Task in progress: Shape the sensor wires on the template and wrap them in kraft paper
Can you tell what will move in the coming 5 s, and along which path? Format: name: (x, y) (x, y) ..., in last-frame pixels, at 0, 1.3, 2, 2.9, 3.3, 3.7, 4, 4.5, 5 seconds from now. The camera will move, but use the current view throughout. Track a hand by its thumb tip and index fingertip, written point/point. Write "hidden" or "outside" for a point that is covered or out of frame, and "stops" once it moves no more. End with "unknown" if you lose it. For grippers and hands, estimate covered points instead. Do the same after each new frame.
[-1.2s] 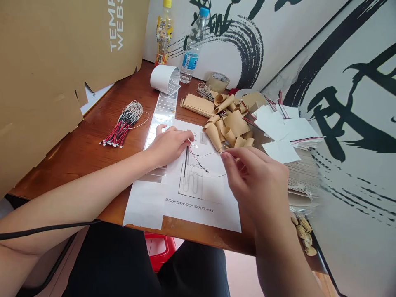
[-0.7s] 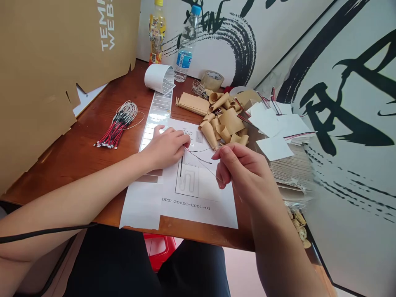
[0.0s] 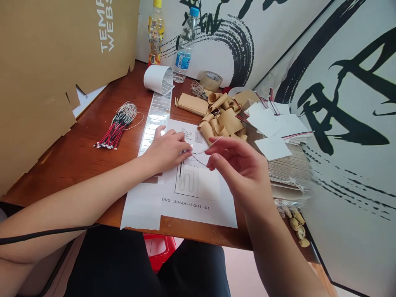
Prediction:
red and black sensor wire with white loop: (200, 159) (191, 163) (189, 161) (191, 165) (188, 165) stops
right hand: (212, 153)/(211, 144) (193, 167)/(196, 170) (189, 159)/(185, 160) (212, 157)/(191, 166) (197, 164)/(190, 177) (197, 160)/(190, 177) (188, 167)/(187, 181) (185, 171)/(186, 184) (180, 174)/(187, 188)

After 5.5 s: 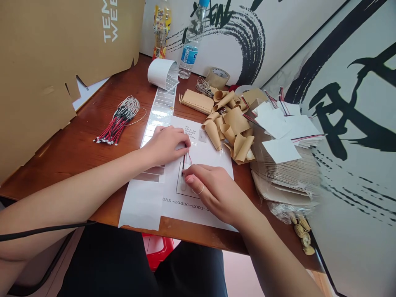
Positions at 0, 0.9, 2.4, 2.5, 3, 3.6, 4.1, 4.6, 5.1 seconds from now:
left hand: (188, 148)/(188, 149) (189, 149)/(188, 149) (191, 162)/(189, 149) (190, 165)/(189, 149) stops
right hand: (182, 173)/(188, 187) (181, 177)/(187, 189) (173, 189)/(181, 194) (174, 189)/(181, 195) (175, 187)/(183, 195) (175, 188)/(182, 195) (176, 188)/(182, 196) (177, 186)/(182, 193) (178, 184)/(182, 193)

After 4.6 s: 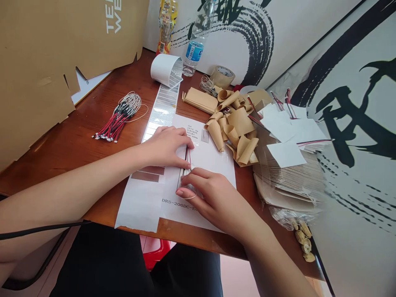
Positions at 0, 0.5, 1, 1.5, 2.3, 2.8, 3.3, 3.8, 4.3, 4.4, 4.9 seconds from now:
right hand: (178, 187)/(182, 194) (179, 186)/(182, 194) (179, 184)/(184, 195) (179, 187)/(183, 196) (182, 188)/(186, 199) (182, 190)/(186, 193) (187, 182)/(195, 179) (179, 204)/(189, 189) (180, 206)/(185, 180) (181, 204)/(188, 186) (189, 170)/(195, 165)

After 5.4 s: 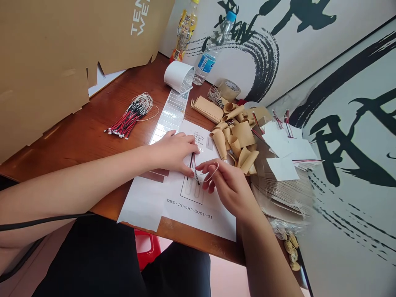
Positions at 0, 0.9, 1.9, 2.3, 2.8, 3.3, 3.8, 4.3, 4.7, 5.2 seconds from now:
red and black sensor wire with white loop: (196, 175) (198, 173) (195, 173) (198, 173) (203, 171) (201, 171) (205, 166) (194, 173) stops
left hand: (195, 176)/(197, 155) (195, 177)/(197, 154) (195, 172)/(199, 154) (198, 175)/(198, 155) (198, 157)/(200, 153) (198, 158)/(196, 158) (195, 155)/(195, 156) (196, 154)/(195, 153) (196, 157)/(194, 155) (196, 152)/(195, 154)
right hand: (209, 164)/(202, 175) (216, 169)/(210, 164) (197, 173)/(199, 179) (203, 170)/(204, 178) (210, 172)/(204, 173) (205, 174)/(198, 174) (209, 166)/(208, 171) (195, 177)/(196, 184) (194, 177)/(195, 184) (200, 175)/(199, 184)

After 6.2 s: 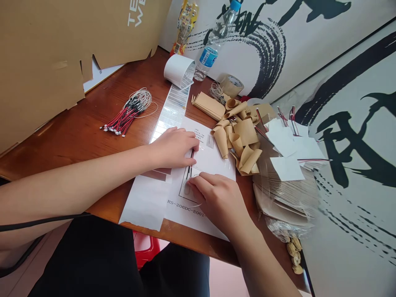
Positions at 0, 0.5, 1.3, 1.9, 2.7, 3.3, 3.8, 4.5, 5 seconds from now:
right hand: (194, 179)/(193, 190) (193, 183)/(191, 190) (198, 177)/(194, 177) (204, 172)/(198, 170) (196, 176)/(192, 180) (195, 178)/(194, 179) (197, 176)/(194, 176) (196, 177)/(190, 180) (194, 179)/(190, 182)

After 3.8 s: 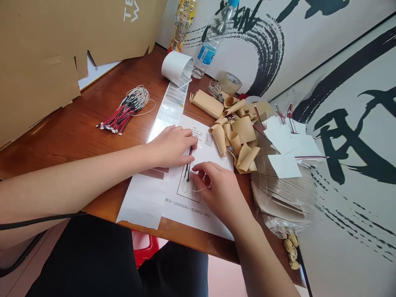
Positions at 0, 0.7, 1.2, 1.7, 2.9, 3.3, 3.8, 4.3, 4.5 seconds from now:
right hand: (195, 174)/(192, 175) (194, 175)/(188, 178) (191, 177)/(188, 181) (190, 180)/(187, 181) stops

